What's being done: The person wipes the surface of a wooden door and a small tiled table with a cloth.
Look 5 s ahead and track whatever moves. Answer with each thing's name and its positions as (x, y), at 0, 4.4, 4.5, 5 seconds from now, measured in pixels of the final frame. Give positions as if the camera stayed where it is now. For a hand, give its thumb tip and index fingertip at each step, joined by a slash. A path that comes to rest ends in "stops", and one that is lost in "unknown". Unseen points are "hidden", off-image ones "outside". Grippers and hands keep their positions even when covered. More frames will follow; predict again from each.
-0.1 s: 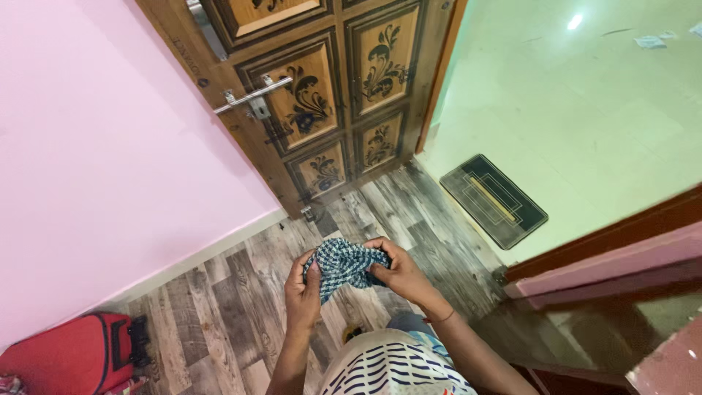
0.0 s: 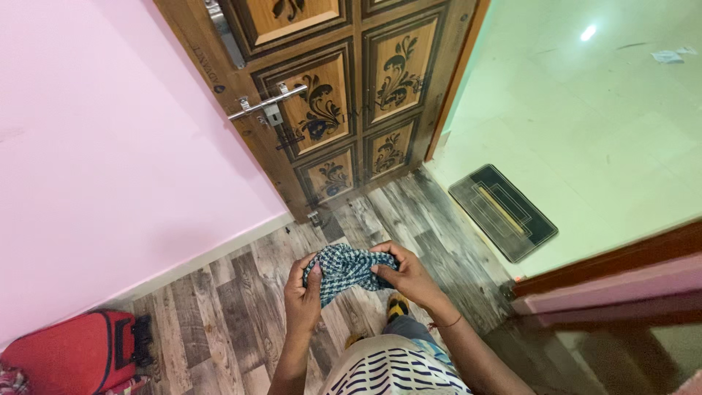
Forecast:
blue and white checkered cloth: (348, 268) outside outside outside
left hand: (317, 266)/(321, 255) outside outside outside

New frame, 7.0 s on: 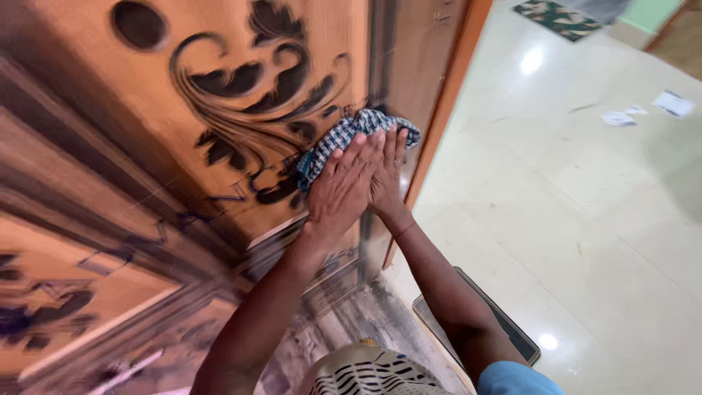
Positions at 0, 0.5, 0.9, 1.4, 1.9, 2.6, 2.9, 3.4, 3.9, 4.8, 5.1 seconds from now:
blue and white checkered cloth: (353, 134) (192, 248) (75, 275) (84, 334) (153, 302) (319, 190) (368, 172) (393, 157) (327, 217) (55, 389) (143, 342)
left hand: (369, 167)/(381, 134) (226, 272)/(187, 253) (127, 311)/(66, 292) (117, 375)/(68, 358) (193, 344)/(131, 315) (355, 235)/(335, 195) (401, 211)/(387, 171) (423, 196)/(414, 159) (348, 252)/(330, 222) outside (189, 381)/(137, 349)
right hand: (358, 165)/(377, 130) (222, 270)/(211, 243) (127, 301)/(101, 277) (116, 350)/(85, 336) (187, 307)/(170, 288) (329, 208)/(339, 183) (364, 192)/(385, 167) (386, 176)/(410, 153) (318, 237)/(332, 212) outside (164, 366)/(149, 339)

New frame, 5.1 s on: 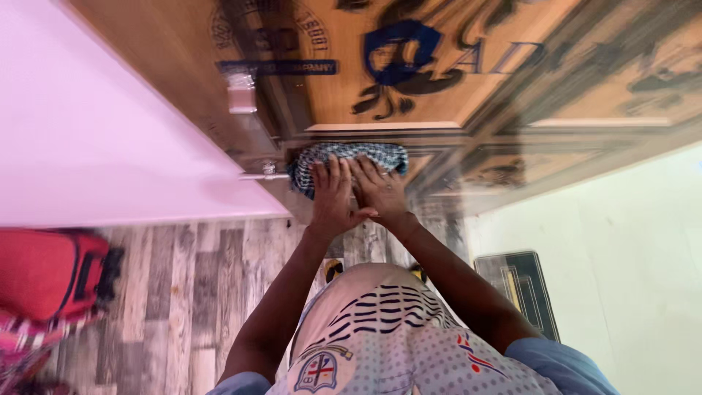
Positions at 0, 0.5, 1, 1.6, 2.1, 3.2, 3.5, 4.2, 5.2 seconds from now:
blue and white checkered cloth: (349, 158) (464, 137) (547, 133) (614, 147) (528, 153) (343, 195) (324, 185) (371, 185) (505, 172)
left hand: (375, 211)/(340, 161) (480, 200)/(475, 146) (565, 200)/(576, 145) (638, 208)/(660, 155) (541, 205)/(539, 159) (349, 223)/(330, 197) (327, 219)/(303, 190) (379, 226)/(358, 195) (506, 219)/(510, 182)
right hand: (353, 187)/(353, 159) (451, 167)/(474, 141) (520, 150)/(563, 135) (604, 165)/(608, 152) (508, 166)/(532, 153) (333, 211)/(336, 199) (314, 196)/(313, 190) (363, 195)/(367, 184) (503, 187)/(517, 173)

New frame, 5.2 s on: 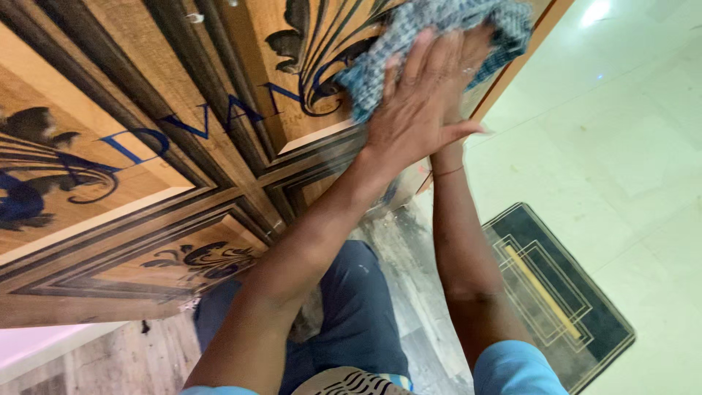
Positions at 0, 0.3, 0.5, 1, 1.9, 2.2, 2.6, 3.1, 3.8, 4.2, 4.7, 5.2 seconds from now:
blue and white checkered cloth: (430, 38) (440, 104) (382, 148) (121, 236) (245, 212) (295, 163) (391, 141) (382, 173) (115, 289) (200, 255) (286, 245) (358, 202)
left hand: (477, 133)/(448, 51) (470, 176)/(464, 105) (410, 205)/(400, 149) (168, 281)/(89, 254) (261, 275)/(238, 224) (307, 251)/(295, 190) (394, 212)/(397, 153) (396, 223)/(394, 178) (125, 323)/(99, 315) (194, 310)/(161, 278) (311, 271)/(287, 244) (376, 240)/(382, 208)
right hand: (442, 80)/(455, 43) (441, 137)/(436, 113) (385, 156)/(391, 139) (125, 270)/(108, 241) (256, 227)/(268, 199) (304, 182)/(326, 155) (409, 149)/(431, 132) (381, 178)/(381, 171) (148, 313)/(100, 312) (212, 288)/(214, 256) (286, 253)/(297, 241) (343, 204)/(349, 200)

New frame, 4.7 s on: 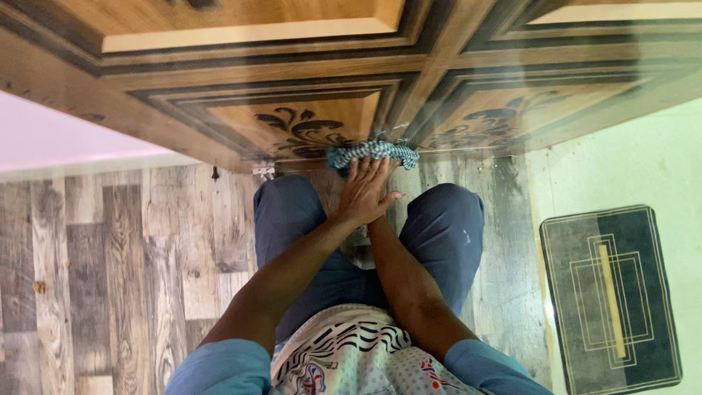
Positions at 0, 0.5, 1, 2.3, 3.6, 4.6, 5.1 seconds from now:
blue and white checkered cloth: (373, 154) (472, 138) (463, 149) (228, 127) (256, 150) (560, 49) outside
left hand: (397, 193)/(380, 154) (487, 191)/(504, 156) (485, 189)/(478, 165) (249, 179)/(216, 144) (266, 177)/(250, 156) (539, 166)/(570, 73) outside
right hand: (366, 161)/(379, 152) (448, 132)/(454, 130) (471, 149)/(474, 147) (245, 165)/(233, 149) (271, 186)/(264, 165) (510, 90)/(527, 66) (476, 191)/(485, 178)

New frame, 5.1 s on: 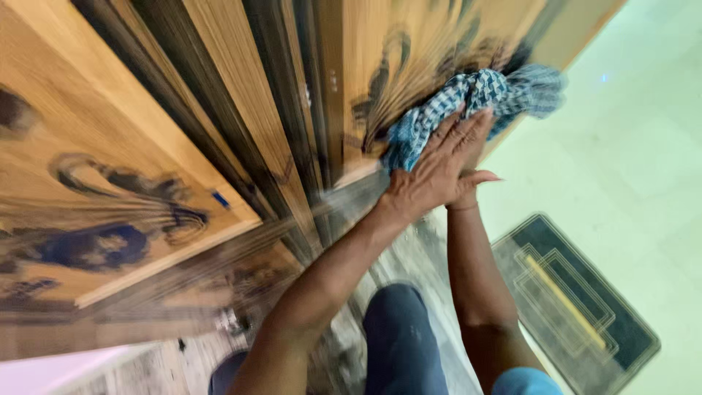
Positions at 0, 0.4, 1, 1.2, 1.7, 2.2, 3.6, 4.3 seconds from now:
blue and white checkered cloth: (469, 104) (458, 159) outside hidden hidden hidden outside outside
left hand: (490, 180)/(483, 112) (506, 253)/(475, 155) outside unknown
right hand: (394, 265)/(397, 252) (389, 351)/(391, 330) outside unknown

